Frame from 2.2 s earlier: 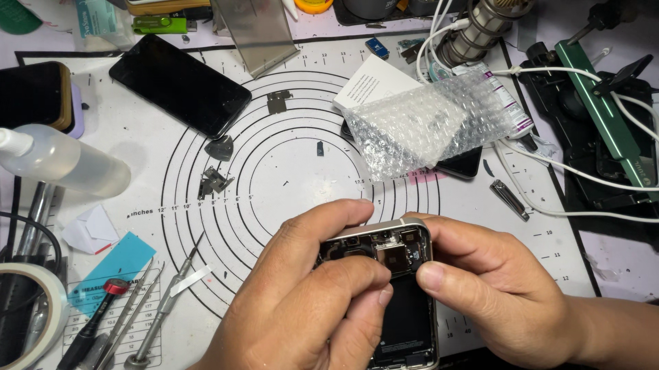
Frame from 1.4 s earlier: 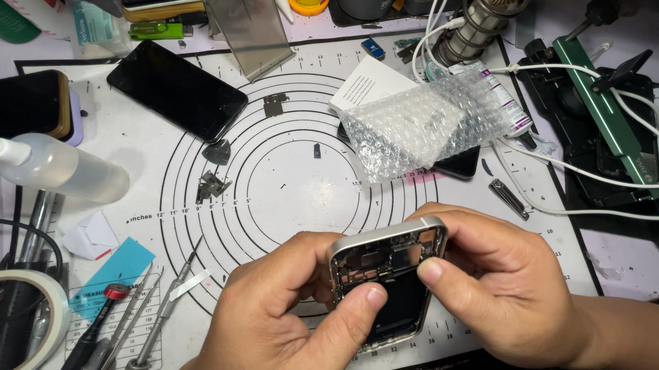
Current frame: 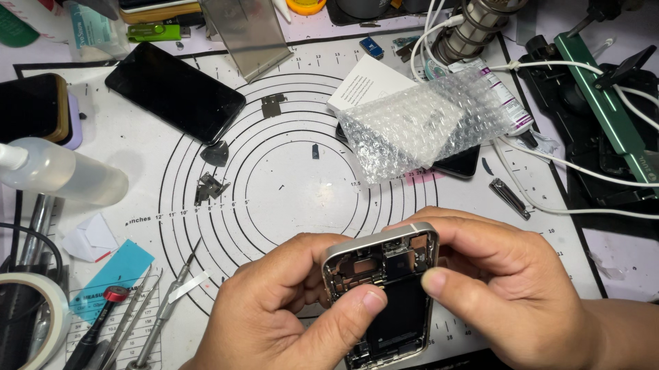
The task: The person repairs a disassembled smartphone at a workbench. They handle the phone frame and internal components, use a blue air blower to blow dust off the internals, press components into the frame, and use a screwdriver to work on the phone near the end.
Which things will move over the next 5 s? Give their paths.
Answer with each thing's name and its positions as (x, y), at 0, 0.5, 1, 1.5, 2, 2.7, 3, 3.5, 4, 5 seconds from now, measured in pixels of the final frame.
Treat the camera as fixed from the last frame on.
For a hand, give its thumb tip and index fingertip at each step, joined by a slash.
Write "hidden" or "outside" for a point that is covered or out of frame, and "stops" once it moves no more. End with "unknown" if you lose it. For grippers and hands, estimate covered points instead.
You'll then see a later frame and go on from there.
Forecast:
opened smartphone frame with exposed internals: (387, 300) (384, 301) (381, 300) (379, 299) (405, 302) (407, 317) (403, 317) (400, 316) (404, 312) (404, 311)
left hand: (369, 299)/(374, 261) (368, 295)/(370, 257) (363, 286)/(365, 246) (364, 285)/(365, 245) (376, 302)/(392, 251) (393, 317)/(420, 252) (391, 312)/(412, 241) (388, 306)/(411, 244) (386, 305)/(410, 242) (379, 291)/(411, 267)
right hand: (439, 279)/(397, 248) (425, 272)/(390, 253) (417, 269)/(386, 260) (414, 281)/(382, 243) (417, 274)/(378, 215) (428, 282)/(397, 207) (421, 285)/(393, 204) (421, 286)/(390, 204) (425, 277)/(395, 209) (420, 270)/(394, 211)

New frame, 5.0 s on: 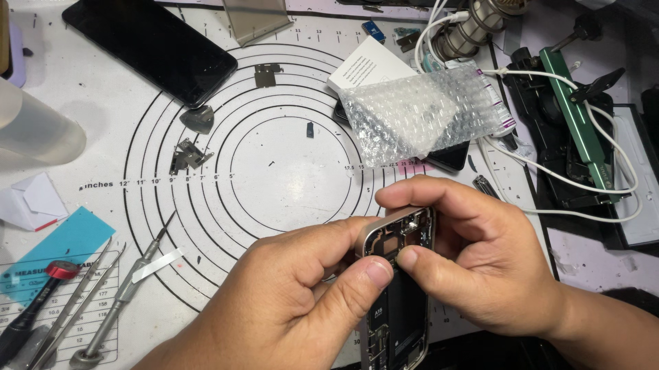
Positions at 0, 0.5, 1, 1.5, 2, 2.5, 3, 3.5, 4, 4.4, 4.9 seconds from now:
opened smartphone frame with exposed internals: (397, 296) (398, 272) (400, 277) (377, 279) (368, 258) (364, 260) (363, 262) (363, 258) (362, 256) (361, 255) (356, 248)
left hand: (382, 273)/(410, 251) (373, 265)/(398, 218) (377, 275)/(400, 227) (338, 233)/(360, 193) (359, 257)/(365, 225) (369, 253)/(356, 240) (380, 265)/(377, 238) (389, 279)/(383, 256) (386, 274)/(376, 256) (388, 262)/(377, 257) (394, 254)/(379, 248)
right hand: (411, 257)/(389, 198) (411, 262)/(397, 171) (411, 261)/(390, 188) (435, 247)/(412, 164) (414, 263)/(400, 177) (408, 263)/(390, 179) (403, 264)/(384, 182) (402, 260)/(385, 184) (403, 256)/(381, 181) (402, 253)/(379, 181) (398, 257)/(372, 179)

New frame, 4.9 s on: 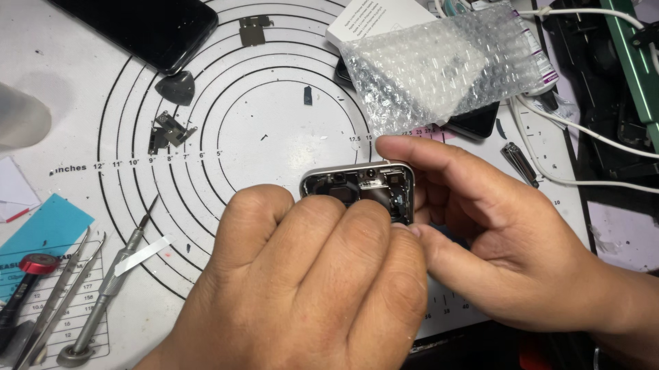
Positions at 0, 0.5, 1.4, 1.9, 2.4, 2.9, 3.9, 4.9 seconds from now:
opened smartphone frame with exposed internals: (362, 231) (365, 236) (374, 241) (377, 236) (380, 239) (377, 243) (376, 248) (402, 239)
left hand: (409, 242)/(390, 235) (403, 252)/(386, 254) (385, 244)/(375, 229) (356, 248)/(326, 154) (371, 238)/(371, 201) (371, 232)/(371, 193) (362, 234)/(361, 176) (393, 271)/(396, 181)
right hand: (413, 239)/(382, 149) (408, 234)/(378, 157) (412, 230)/(381, 159) (423, 219)/(394, 151) (423, 227)/(400, 157) (421, 235)/(406, 150) (424, 238)/(412, 162) (421, 219)/(405, 128)

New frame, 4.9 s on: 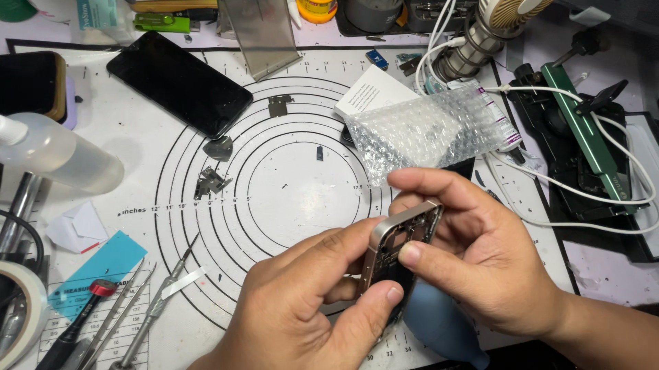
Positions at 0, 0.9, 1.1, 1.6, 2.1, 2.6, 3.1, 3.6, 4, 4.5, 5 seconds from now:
opened smartphone frame with exposed internals: (396, 269) (391, 285) (386, 286) (339, 258) (335, 251) (332, 249) (335, 248) (336, 248) (332, 271) (335, 288) (339, 299)
blue rubber air blower: (439, 321) (439, 321) (439, 321) (426, 321) (532, 290) (497, 267) outside outside (565, 285) (447, 254) (473, 235)
small square metal shield plate: (279, 105) (279, 105) (279, 105) (279, 105) (279, 105) (279, 105) (279, 105) (279, 105) (279, 105) (279, 105) (273, 91)
left hand: (389, 294)/(388, 223) (378, 288)/(385, 234) (374, 283)/(381, 238) (337, 223)/(338, 206) (335, 213)/(329, 200) (316, 173)/(327, 200) (311, 167)/(327, 198) (321, 181)/(331, 199) (332, 221)/(340, 213) (299, 276)/(283, 217) (307, 347)/(266, 262)
right hand: (413, 254)/(397, 181) (403, 258)/(379, 210) (405, 261)/(380, 209) outside/(421, 269) (519, 314)/(532, 254) (514, 198)/(501, 217) outside outside (509, 317)/(498, 274) (418, 241)/(436, 203) (280, 114)/(279, 92)

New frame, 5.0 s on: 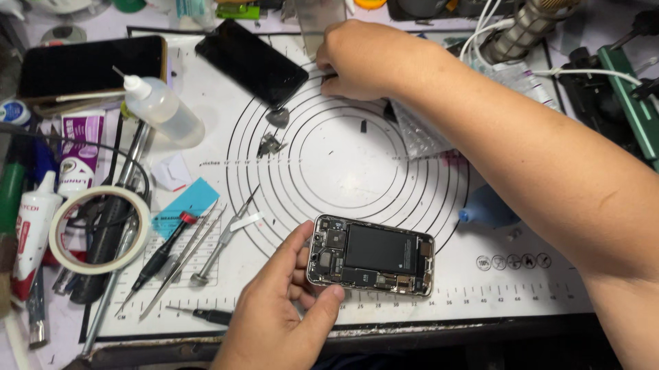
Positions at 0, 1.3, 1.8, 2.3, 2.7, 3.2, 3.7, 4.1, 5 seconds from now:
opened smartphone frame with exposed internals: (371, 257) (368, 273) stops
small square metal shield plate: (326, 70) (342, 247) (348, 221) (330, 251) (328, 255) (324, 251) (332, 254) (337, 258) (337, 260)
left hand: (340, 290)/(309, 219) (332, 251)/(330, 231) (346, 243)/(337, 225) (293, 173)/(286, 149) (308, 201)/(305, 192) (317, 229)/(304, 245) (334, 259)/(317, 259) (333, 260)/(318, 261) (323, 281)/(317, 269)
right hand: (331, 92)/(331, 72) (377, 198)/(355, 220) (364, 212)/(354, 207) (335, 250)/(332, 236) (342, 261)/(337, 239) (337, 264)/(335, 236) (381, 271)/(364, 250) (361, 279)/(357, 252) (355, 282)/(363, 255)

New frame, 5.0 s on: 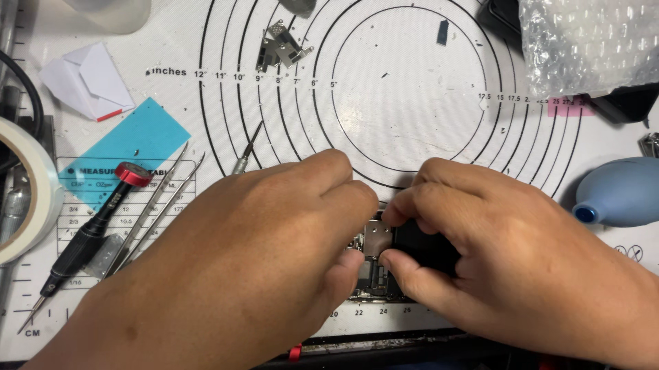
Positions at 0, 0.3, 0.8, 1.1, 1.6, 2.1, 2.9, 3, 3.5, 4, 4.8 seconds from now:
small square metal shield plate: (377, 238) (378, 244) (410, 197) (406, 190) (410, 189) (393, 213) (381, 239) (381, 240) (378, 244) stops
left hand: (355, 267)/(346, 249) (373, 267)/(355, 261) (398, 220)/(401, 199) (396, 212)/(404, 175) (389, 211)/(397, 173) (390, 244)/(380, 210) (377, 257)/(371, 241) (376, 259)/(369, 246) (347, 276)/(376, 249) (340, 252)/(351, 247) (343, 286)/(351, 244)
right hand: (394, 265)/(405, 228) (402, 265)/(419, 253) (434, 225)/(429, 209) (436, 206)/(420, 173) (442, 190)/(435, 160) (428, 212)/(402, 188) (391, 246)/(383, 224) (390, 245)/(386, 223) (397, 250)/(397, 224) (391, 259)/(393, 221) (405, 328)/(385, 243)

